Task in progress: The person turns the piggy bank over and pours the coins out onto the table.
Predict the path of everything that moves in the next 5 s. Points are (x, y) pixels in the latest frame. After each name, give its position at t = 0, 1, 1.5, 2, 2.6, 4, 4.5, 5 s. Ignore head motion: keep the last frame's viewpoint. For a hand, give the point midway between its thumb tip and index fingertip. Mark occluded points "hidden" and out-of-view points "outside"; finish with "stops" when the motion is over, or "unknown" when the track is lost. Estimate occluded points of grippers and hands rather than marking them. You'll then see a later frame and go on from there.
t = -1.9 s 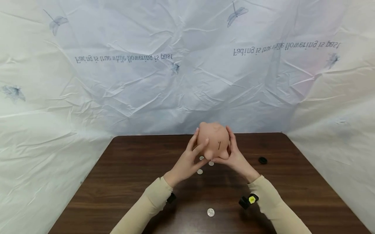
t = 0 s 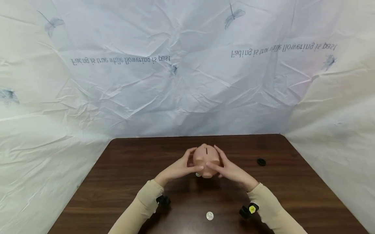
pink piggy bank: (206, 161) (207, 164) (205, 155) (204, 153) (200, 153) (204, 155) (203, 167) (205, 168)
left hand: (201, 157) (201, 161) (200, 156) (196, 156) (192, 156) (197, 157) (197, 163) (198, 162)
right hand: (214, 154) (214, 160) (214, 156) (214, 156) (210, 156) (213, 155) (212, 161) (213, 162)

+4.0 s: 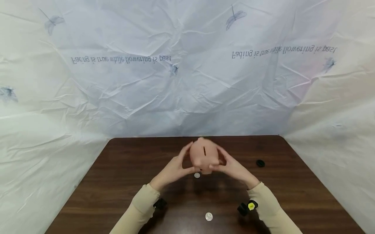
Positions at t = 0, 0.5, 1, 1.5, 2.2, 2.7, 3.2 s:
pink piggy bank: (204, 155) (203, 168) (205, 168) (204, 164) (202, 174) (205, 152) (204, 163)
left hand: (197, 158) (197, 163) (198, 163) (198, 162) (198, 167) (199, 157) (198, 162)
right hand: (213, 156) (212, 162) (213, 162) (213, 163) (213, 168) (215, 157) (213, 162)

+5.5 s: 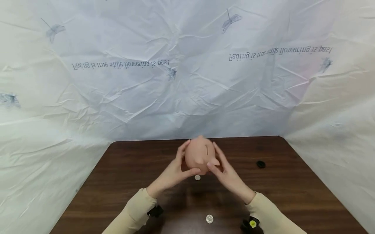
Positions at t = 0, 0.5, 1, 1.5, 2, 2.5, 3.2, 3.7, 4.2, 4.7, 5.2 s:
pink piggy bank: (200, 155) (203, 164) (204, 168) (202, 168) (202, 157) (199, 156) (200, 173) (199, 173) (203, 162) (204, 158) (203, 159)
left hand: (196, 159) (196, 162) (197, 161) (196, 163) (196, 161) (193, 161) (195, 167) (193, 167) (195, 164) stops
right hand: (213, 157) (210, 160) (210, 159) (209, 162) (208, 159) (207, 160) (208, 164) (207, 167) (208, 163) (211, 165) (212, 166)

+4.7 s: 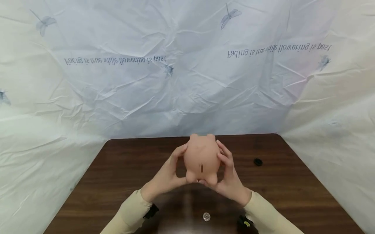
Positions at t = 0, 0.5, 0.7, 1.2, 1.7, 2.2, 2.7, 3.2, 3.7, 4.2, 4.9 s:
pink piggy bank: (202, 158) (201, 158) (200, 163) (201, 156) (200, 167) (199, 163) (201, 152) (198, 169) (198, 166) (196, 156) (196, 162)
left hand: (193, 161) (193, 164) (194, 165) (195, 159) (193, 161) (192, 159) (192, 156) (192, 165) (191, 161) (189, 155) (189, 160)
right hand: (209, 164) (210, 165) (207, 165) (208, 158) (207, 160) (205, 159) (208, 158) (205, 165) (204, 161) (203, 156) (203, 161)

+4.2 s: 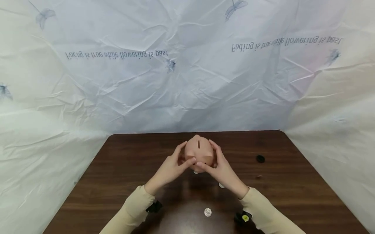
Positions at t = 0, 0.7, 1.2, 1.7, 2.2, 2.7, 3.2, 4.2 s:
pink piggy bank: (199, 153) (198, 159) (193, 155) (175, 143) (154, 140) (148, 146) (147, 155) hidden
left hand: (192, 152) (191, 157) (186, 151) (167, 141) (144, 138) (138, 144) (136, 153) unknown
right hand: (206, 153) (205, 158) (200, 152) (181, 140) (159, 136) (151, 142) (151, 151) unknown

